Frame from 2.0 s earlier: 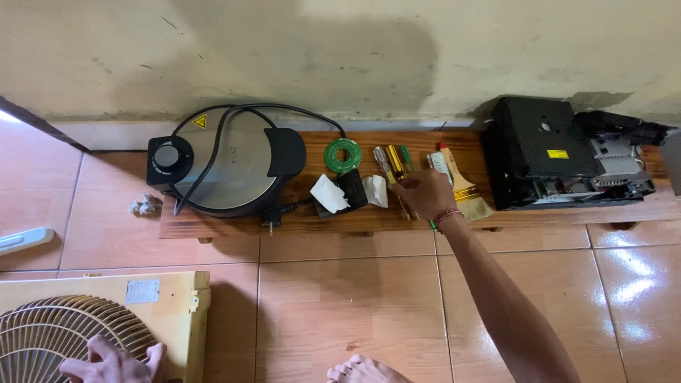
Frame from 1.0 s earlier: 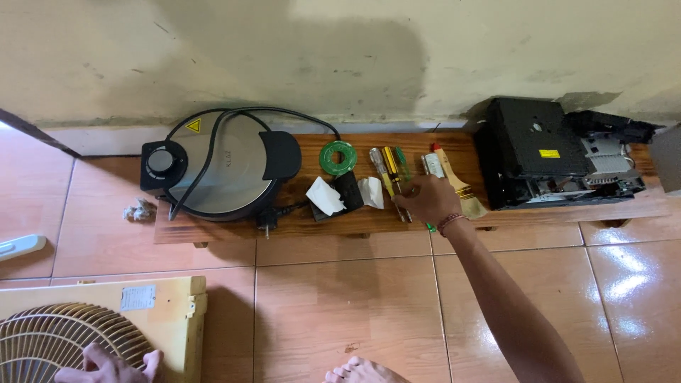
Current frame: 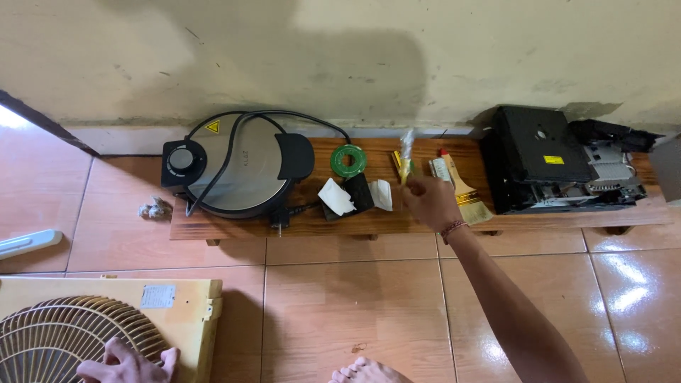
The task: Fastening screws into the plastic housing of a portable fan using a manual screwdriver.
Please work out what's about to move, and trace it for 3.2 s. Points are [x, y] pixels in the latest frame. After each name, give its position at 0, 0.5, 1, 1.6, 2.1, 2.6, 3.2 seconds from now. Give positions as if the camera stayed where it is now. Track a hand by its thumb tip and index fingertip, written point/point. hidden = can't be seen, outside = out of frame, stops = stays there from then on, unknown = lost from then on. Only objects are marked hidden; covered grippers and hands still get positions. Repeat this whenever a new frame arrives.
clear-handled tester screwdriver: [405, 166] [391, 185] stops
left hand: [159, 346]/[112, 361] [162, 336]/[113, 353] [167, 341]/[123, 357] [183, 342]/[138, 348] [181, 351]/[121, 352] [167, 367]/[115, 363] outside
right hand: [405, 190]/[407, 194] [399, 200]/[407, 205] [392, 199]/[400, 201] [325, 210]/[328, 208] [176, 345]/[142, 331] [171, 358]/[115, 348] [177, 332]/[143, 307]

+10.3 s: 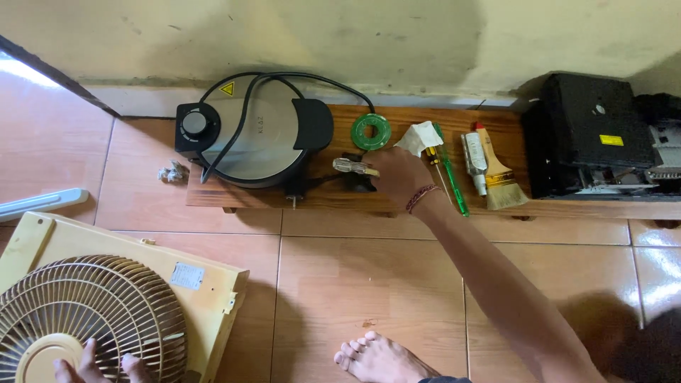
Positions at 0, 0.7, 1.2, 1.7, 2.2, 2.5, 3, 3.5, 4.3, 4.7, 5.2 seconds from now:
clear-handled tester screwdriver: [367, 170] [377, 155] [378, 151] [369, 162] [372, 158] [374, 155] [368, 156] [367, 163] [384, 143] [390, 142] [375, 136]
black L-shaped plastic bracket: [360, 178] [360, 178] [360, 178] [360, 178] [360, 178] [360, 178] [360, 178] [360, 178] [360, 178] [366, 173] [344, 182]
bunch of small metal screws: hidden hidden hidden hidden hidden hidden hidden hidden [358, 172] [361, 172] [342, 181]
left hand: [115, 354]/[99, 341] [119, 356]/[99, 346] [126, 353]/[98, 347] [122, 360]/[94, 353] [201, 359]/[194, 345] [195, 359]/[191, 345] [193, 358]/[190, 346] [197, 361]/[190, 345] [197, 361]/[190, 347] [197, 361]/[189, 348] [194, 357]/[186, 341]
right hand: [379, 178]/[368, 165] [380, 164]/[375, 149] [383, 158]/[376, 144] [374, 169]/[371, 160] [375, 163]/[376, 156] [379, 166]/[379, 153] [373, 174]/[373, 157] [379, 180]/[382, 173] [380, 154]/[388, 155] [381, 160]/[400, 160] [365, 164]/[384, 168]

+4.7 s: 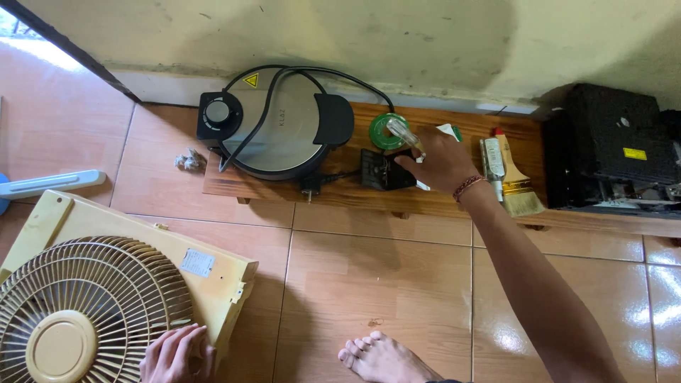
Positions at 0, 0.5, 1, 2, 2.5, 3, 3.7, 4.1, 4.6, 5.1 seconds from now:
clear-handled tester screwdriver: [412, 141] [398, 134] [270, 176] [264, 206] [281, 204] [269, 209] [263, 210] [249, 213] [230, 220] [235, 215]
black L-shaped plastic bracket: [386, 170] [367, 177] [248, 223] [236, 233] [250, 228] [239, 232] [236, 232] [236, 235] [232, 240] [238, 237]
bunch of small metal screws: [380, 170] [361, 177] [258, 214] [244, 227] [256, 224] [246, 227] [242, 228] [247, 229] hidden hidden
left hand: [207, 345]/[200, 332] [206, 341]/[199, 325] [203, 343]/[200, 331] [203, 362]/[198, 345] [199, 364]/[195, 346] [205, 358]/[197, 344] [203, 351]/[195, 336] [196, 355]/[189, 341] [194, 358]/[188, 347] [205, 363]/[199, 343]
right hand: [401, 159]/[421, 160] [386, 162]/[406, 166] [263, 206]/[284, 198] [253, 225]/[273, 222] [274, 226]/[285, 223] [259, 230]/[274, 230] [261, 224]/[269, 223] [257, 226]/[257, 222] [244, 225]/[242, 222] [242, 224]/[240, 216]

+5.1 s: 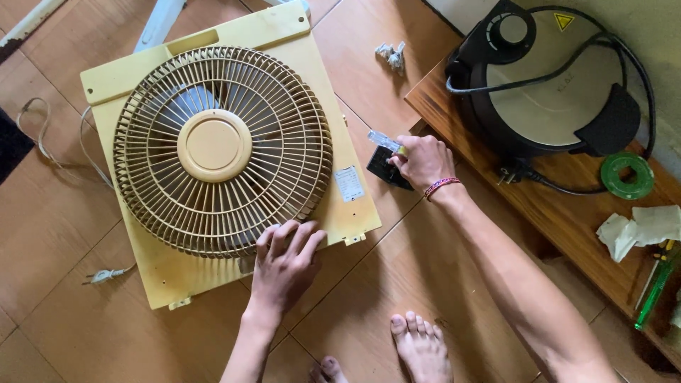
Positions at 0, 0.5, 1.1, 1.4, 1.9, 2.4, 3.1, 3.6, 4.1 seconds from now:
clear-handled tester screwdriver: [395, 147] [389, 152] [407, 163] [409, 165] [419, 163] [414, 163] [397, 160] [408, 161] [392, 147]
right hand: [396, 159]/[398, 151] [389, 160]/[395, 159] [395, 191]/[415, 164] [387, 192]/[416, 171] [387, 188]/[419, 173] [386, 186]/[417, 174] [390, 188]/[405, 172] [385, 181]/[411, 161] [373, 178]/[403, 152]

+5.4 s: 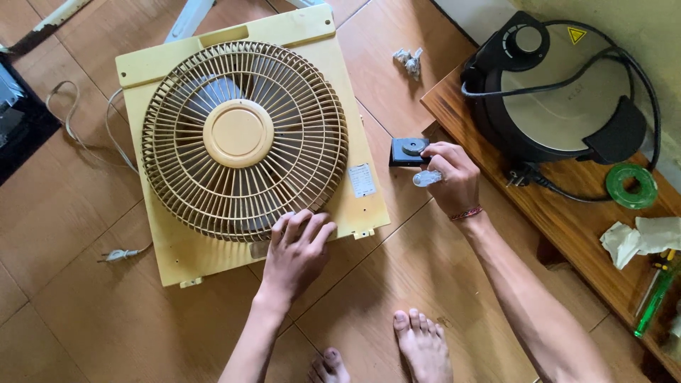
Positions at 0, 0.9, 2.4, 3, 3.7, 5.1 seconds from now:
clear-handled tester screwdriver: [434, 177] [461, 161] [419, 142] [427, 154] [429, 157] [428, 136]
black L-shaped plastic bracket: [410, 152] [407, 152] [422, 161] [392, 184] [392, 191] [396, 139]
right hand: [421, 158]/[428, 170] [439, 152]/[446, 160] [424, 155]/[395, 158] [391, 163]/[413, 165] [394, 166]/[416, 168] [388, 154]/[422, 137]

